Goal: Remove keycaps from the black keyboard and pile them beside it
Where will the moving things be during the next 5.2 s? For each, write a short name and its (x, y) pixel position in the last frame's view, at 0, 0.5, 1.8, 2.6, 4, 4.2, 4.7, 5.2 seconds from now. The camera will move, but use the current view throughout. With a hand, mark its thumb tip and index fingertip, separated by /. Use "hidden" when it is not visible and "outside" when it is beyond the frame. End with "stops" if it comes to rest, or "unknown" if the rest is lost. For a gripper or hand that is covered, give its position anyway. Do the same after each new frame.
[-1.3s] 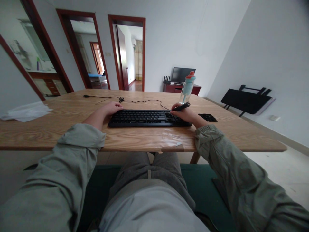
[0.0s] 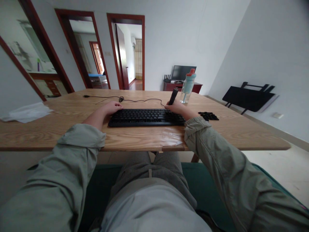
black keycap puller tool: (173, 98) (169, 96) (185, 96) (186, 102) (187, 101) (187, 101) (185, 102) (183, 103)
right hand: (166, 107)/(167, 108) (165, 107)/(165, 108) (175, 104)/(178, 106) (174, 105)/(174, 106) (178, 104)/(175, 102) (178, 103)/(175, 102) (175, 103)/(177, 104) (173, 104)/(176, 105)

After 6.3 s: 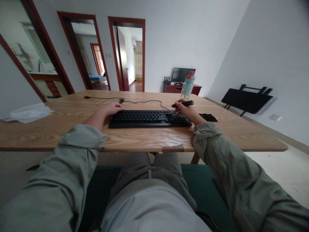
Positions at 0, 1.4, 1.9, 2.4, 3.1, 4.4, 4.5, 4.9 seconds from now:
black keycap puller tool: (184, 104) (183, 106) (181, 102) (180, 101) (177, 104) (180, 102) (178, 100) (173, 99)
right hand: (174, 103)/(176, 104) (171, 108)/(175, 108) (170, 107)/(173, 106) (172, 105)/(173, 107) (169, 111)/(171, 110) (168, 109)/(170, 110) (167, 107)/(171, 110) (165, 109)/(168, 108)

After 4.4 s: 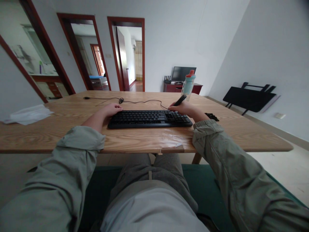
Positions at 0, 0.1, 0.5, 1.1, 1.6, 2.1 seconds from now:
black keycap puller tool: (180, 101) (178, 100) (173, 98) (170, 98) (169, 98) (165, 98)
right hand: (168, 109)/(170, 109) (167, 107)/(171, 109) (165, 109)/(168, 108) (164, 110)/(166, 110) (164, 111)/(166, 112) (162, 112)/(163, 111)

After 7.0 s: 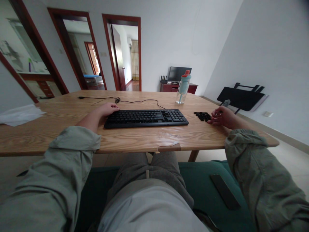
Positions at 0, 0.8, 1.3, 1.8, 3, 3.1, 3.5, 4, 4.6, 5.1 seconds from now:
black keycap puller tool: (224, 106) (227, 100) (177, 95) (184, 100) (184, 98) (184, 98) (184, 99) (186, 99) (188, 97) (184, 100)
right hand: (215, 113)/(215, 114) (204, 107)/(208, 109) (162, 100)/(166, 105) (172, 108)/(177, 105) (176, 93)/(174, 102) (176, 93)/(174, 102) (174, 97)/(174, 102) (176, 95)/(174, 102) (180, 91)/(176, 102) (171, 103)/(173, 103)

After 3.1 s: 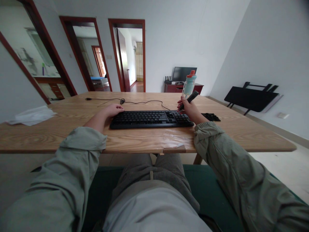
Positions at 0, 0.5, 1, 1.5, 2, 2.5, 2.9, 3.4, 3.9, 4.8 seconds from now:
black keycap puller tool: (190, 99) (189, 100) (192, 100) (193, 98) (189, 101) (187, 101) stops
right hand: (181, 94)/(179, 103) (179, 98)/(178, 102) (181, 96)/(178, 103) (185, 92)/(180, 103) (176, 104)/(178, 104) (174, 102)/(178, 109) (173, 110)/(174, 110) (174, 106)/(180, 109) (175, 107)/(178, 106) (174, 106)/(177, 106)

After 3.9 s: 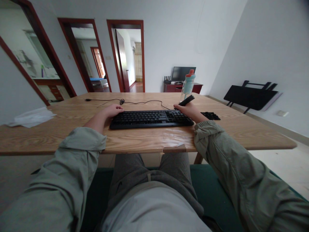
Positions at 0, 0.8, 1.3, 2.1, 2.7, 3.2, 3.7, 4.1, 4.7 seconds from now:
black keycap puller tool: (186, 101) (186, 101) (185, 102) (184, 102) (184, 103) (185, 102) (181, 101) stops

